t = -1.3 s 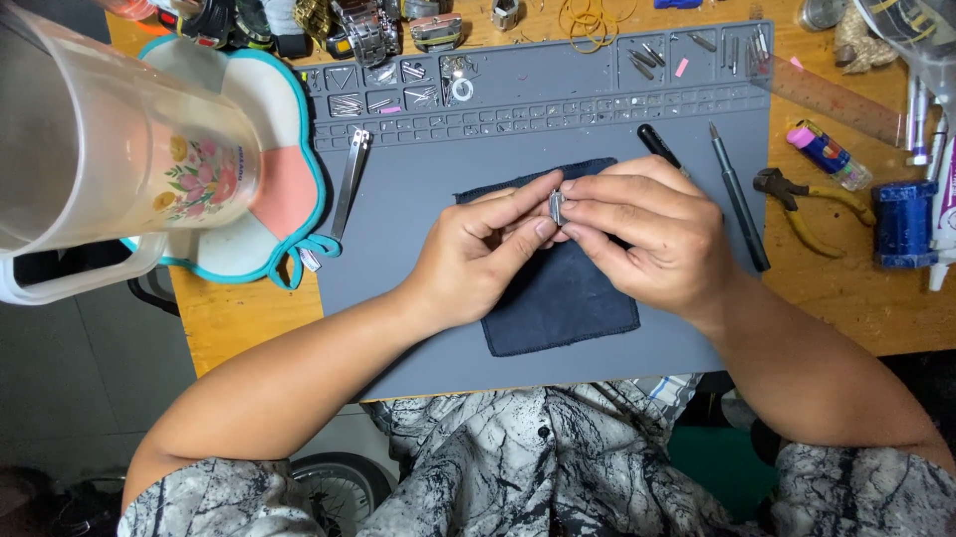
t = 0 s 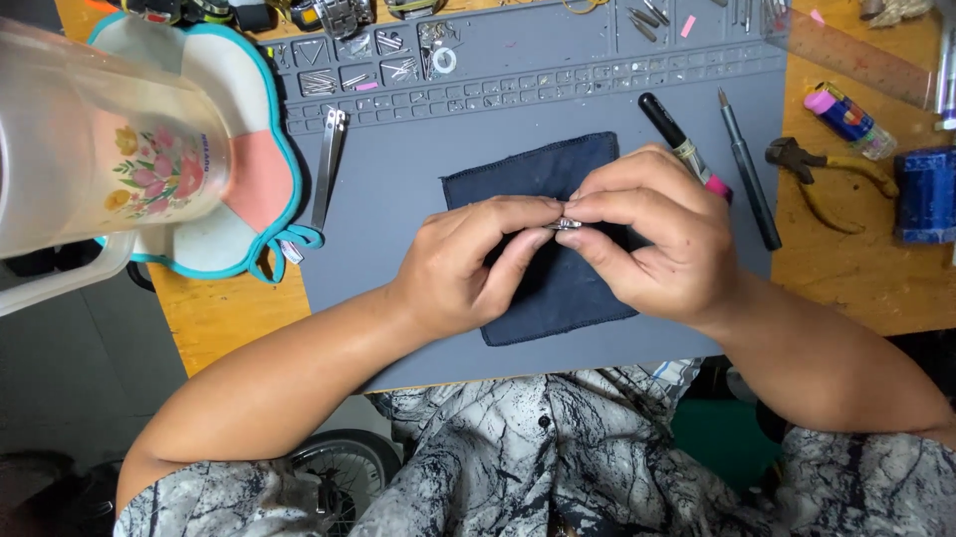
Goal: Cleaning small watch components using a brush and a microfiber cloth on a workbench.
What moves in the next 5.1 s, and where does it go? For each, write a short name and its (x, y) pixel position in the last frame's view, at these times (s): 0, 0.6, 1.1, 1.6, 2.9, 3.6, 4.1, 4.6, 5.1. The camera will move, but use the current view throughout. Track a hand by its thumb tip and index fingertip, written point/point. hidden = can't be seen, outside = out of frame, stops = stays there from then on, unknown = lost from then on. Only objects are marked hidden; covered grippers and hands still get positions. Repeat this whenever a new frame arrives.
small silver metal watch clasp: (566, 225) (561, 232) (559, 228) (558, 234) (554, 216) (544, 199) (563, 224) (551, 217) (553, 205)
left hand: (537, 227)/(559, 209) (546, 244)/(553, 218) (543, 238)/(551, 216) (540, 242)/(546, 223) (550, 242)/(549, 200) (539, 216)/(528, 152) (549, 235)/(552, 210) (532, 220)/(534, 220) (540, 218)/(539, 214)
right hand: (568, 216)/(565, 209) (564, 232)/(573, 213) (559, 234)/(572, 215) (561, 237)/(569, 222) (564, 219)/(572, 210) (564, 205)/(557, 195) (573, 229)/(574, 207) (556, 219)/(568, 208) (570, 202)/(593, 235)

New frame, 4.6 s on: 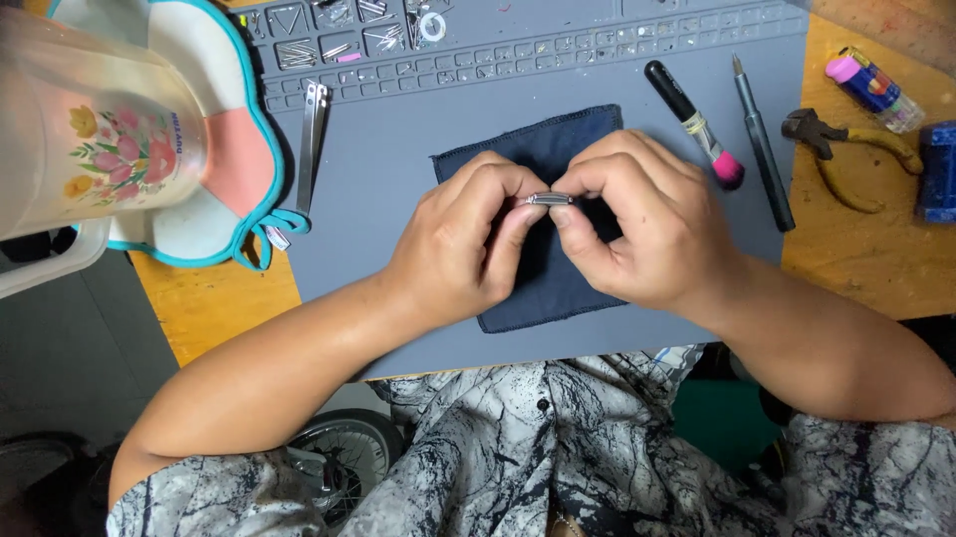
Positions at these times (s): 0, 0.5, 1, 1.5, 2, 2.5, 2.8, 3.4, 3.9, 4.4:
dark gray precision screwdriver: (763, 145) (763, 145) (763, 145) (763, 145) (809, 103) outside outside outside outside hidden
left hand: (529, 202)/(531, 203) (538, 200)/(538, 195) (548, 198)/(551, 187) (547, 192)/(543, 181) (551, 222)/(550, 186) (552, 224)/(549, 187) (551, 220)/(549, 184) (543, 201)/(538, 193) (549, 218)/(540, 196) (545, 219)/(528, 208)
right hand: (555, 201)/(568, 188) (571, 182)/(596, 217) (708, 79)/(718, 49) (821, 92)/(818, 80) (816, 109)/(812, 28) outside outside outside outside/(683, 5) outside

